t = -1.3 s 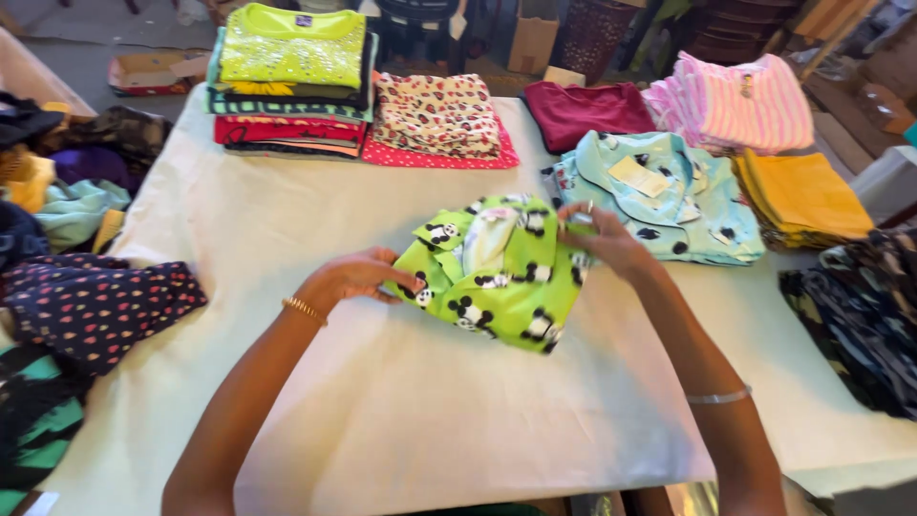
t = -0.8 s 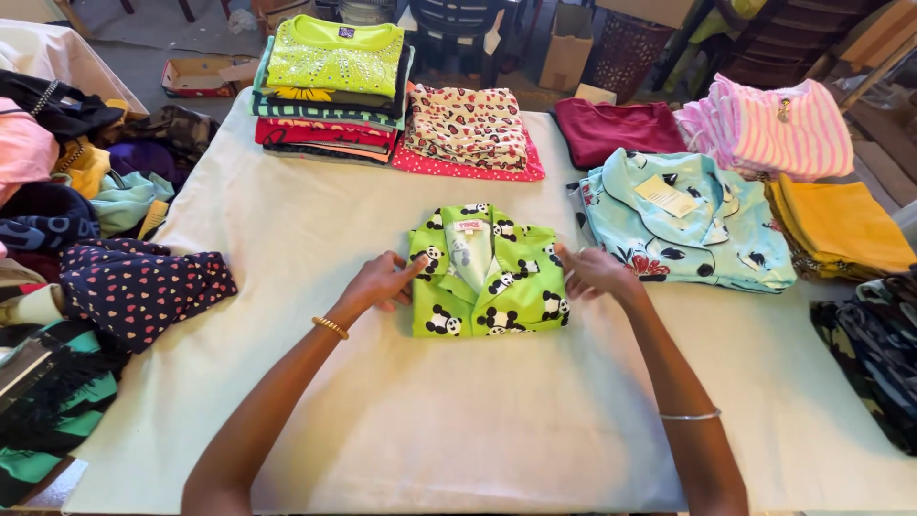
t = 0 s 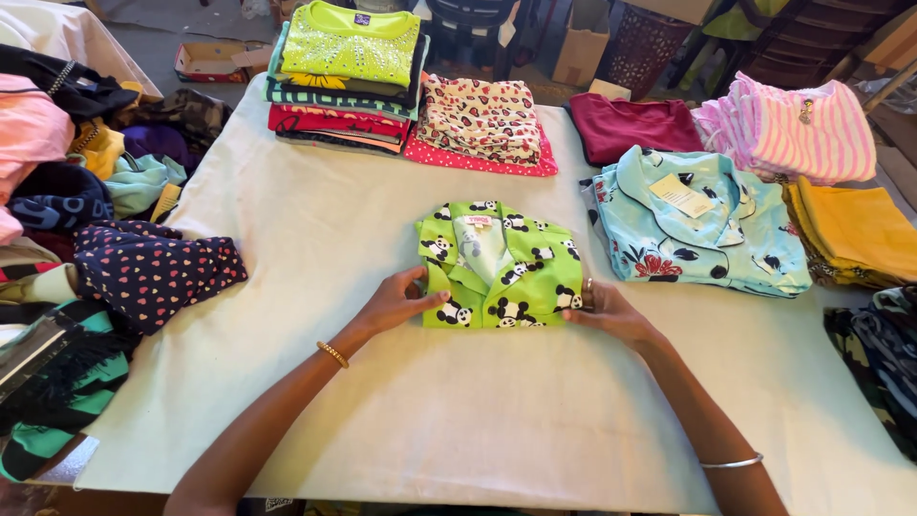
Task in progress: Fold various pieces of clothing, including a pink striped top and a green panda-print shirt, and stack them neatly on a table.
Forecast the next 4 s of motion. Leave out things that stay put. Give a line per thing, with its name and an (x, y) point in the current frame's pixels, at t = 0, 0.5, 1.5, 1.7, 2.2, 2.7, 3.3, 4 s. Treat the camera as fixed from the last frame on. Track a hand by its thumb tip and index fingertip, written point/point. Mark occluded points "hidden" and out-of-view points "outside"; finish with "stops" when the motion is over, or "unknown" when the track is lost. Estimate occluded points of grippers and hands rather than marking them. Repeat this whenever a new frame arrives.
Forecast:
left hand: (445, 293)/(436, 287) (442, 324)/(426, 298) (472, 261)/(420, 219) (458, 248)/(411, 214) (445, 248)/(428, 230) (437, 254)/(407, 241) (441, 279)/(433, 272) (418, 265)/(427, 246)
right hand: (566, 308)/(559, 293) (572, 305)/(595, 287) (513, 248)/(535, 221) (536, 234)/(562, 212) (534, 258)/(540, 256) (538, 264)/(562, 258) (543, 271)/(543, 273) (538, 260)/(529, 253)

